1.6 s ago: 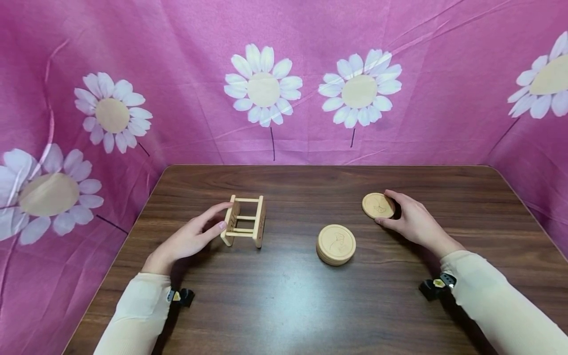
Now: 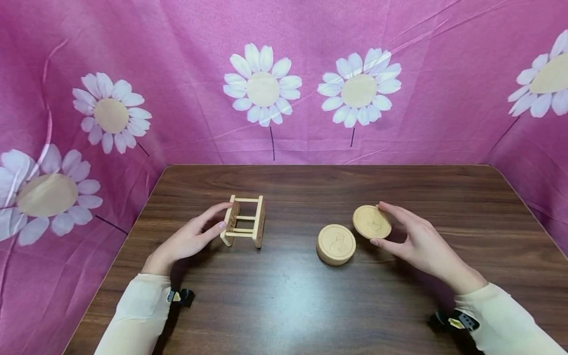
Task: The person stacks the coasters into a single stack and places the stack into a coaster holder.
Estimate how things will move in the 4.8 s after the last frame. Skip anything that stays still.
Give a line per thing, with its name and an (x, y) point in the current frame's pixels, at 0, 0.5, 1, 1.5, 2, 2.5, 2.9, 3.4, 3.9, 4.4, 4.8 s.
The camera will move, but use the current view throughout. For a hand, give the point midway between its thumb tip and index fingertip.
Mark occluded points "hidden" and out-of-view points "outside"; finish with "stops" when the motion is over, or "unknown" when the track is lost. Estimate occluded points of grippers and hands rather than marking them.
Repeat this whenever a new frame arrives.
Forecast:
round bamboo coaster: (372, 222) (365, 227) (352, 233) (340, 237) (338, 239) (338, 239) (338, 239) (338, 239) (338, 239) hidden hidden
left hand: (232, 215) (232, 215) (232, 215) (232, 215) (232, 215) (232, 215) (223, 209) (242, 215) (312, 236) (343, 243) (351, 244)
right hand: (384, 224) (376, 230) (363, 235) (352, 240) (350, 242) (350, 242) (355, 244) (359, 249) (355, 247) (351, 247) (349, 244)

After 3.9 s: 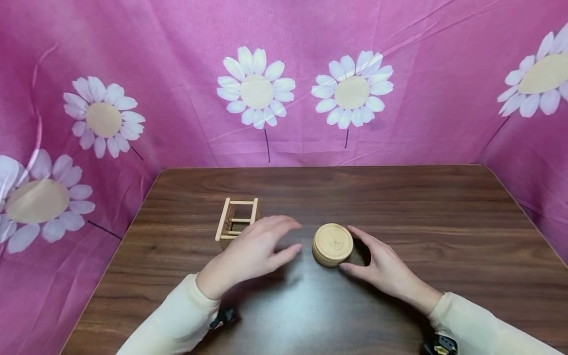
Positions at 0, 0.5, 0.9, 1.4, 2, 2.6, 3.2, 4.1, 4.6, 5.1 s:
stack of bamboo coasters: (332, 246) (334, 245) (335, 245) (335, 245) (330, 245) (327, 243) (326, 237) (317, 232) (295, 225) (259, 215)
left hand: (306, 238) (337, 244) (346, 245) (346, 244) (339, 240) (328, 236) (322, 230) (306, 227) (283, 221) (249, 212)
right hand: (350, 248) (346, 248) (344, 245) (341, 245) (341, 248) (342, 248) (345, 239) (336, 231) (316, 223) (280, 213)

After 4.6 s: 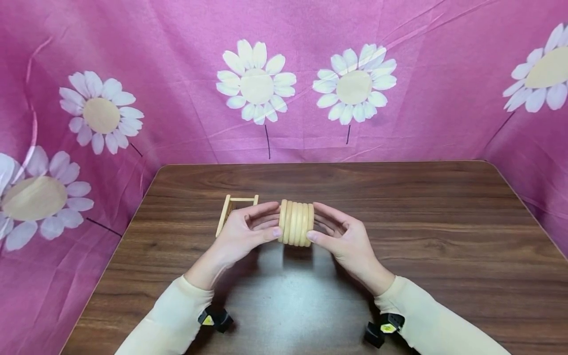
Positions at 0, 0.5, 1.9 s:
stack of bamboo coasters: (296, 223) (260, 213) (239, 215)
left hand: (284, 219) (250, 210) (231, 215)
right hand: (317, 221) (281, 211) (252, 214)

